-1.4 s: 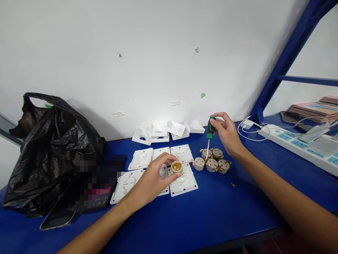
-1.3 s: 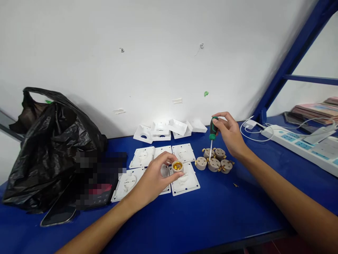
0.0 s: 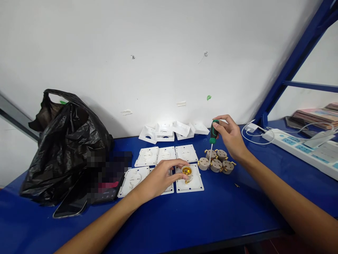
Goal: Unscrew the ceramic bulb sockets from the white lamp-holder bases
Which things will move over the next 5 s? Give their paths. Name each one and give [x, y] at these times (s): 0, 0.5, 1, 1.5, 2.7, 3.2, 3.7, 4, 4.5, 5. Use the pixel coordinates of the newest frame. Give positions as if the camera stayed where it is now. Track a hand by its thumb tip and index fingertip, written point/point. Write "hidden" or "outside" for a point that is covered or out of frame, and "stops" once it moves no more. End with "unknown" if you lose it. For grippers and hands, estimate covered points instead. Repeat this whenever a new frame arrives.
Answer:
green-handled screwdriver: [213, 137] [213, 137] [204, 144] [206, 142] [220, 157] [211, 145] [200, 149] [204, 147] [201, 158] [201, 159]
ceramic bulb socket with brass insert: [186, 172] [189, 176] [192, 185] [189, 179] [191, 186] [190, 184] [188, 181] stops
white square lamp-holder base: [189, 179] [190, 181] [193, 192] [189, 184] [193, 190] [191, 187] [190, 184] stops
left hand: [190, 177]/[191, 170] [194, 183]/[191, 173] [201, 198]/[194, 181] [197, 189]/[190, 174] [197, 193]/[189, 186] [195, 189]/[187, 183] [195, 187]/[186, 180] stops
right hand: [211, 124]/[214, 122] [212, 123]/[214, 122] [201, 136]/[204, 130] [204, 134]/[209, 128] [209, 159]/[208, 153] [203, 140]/[206, 133] [197, 142]/[201, 136] [201, 138]/[204, 134] [196, 154]/[198, 145] [196, 157]/[198, 148]

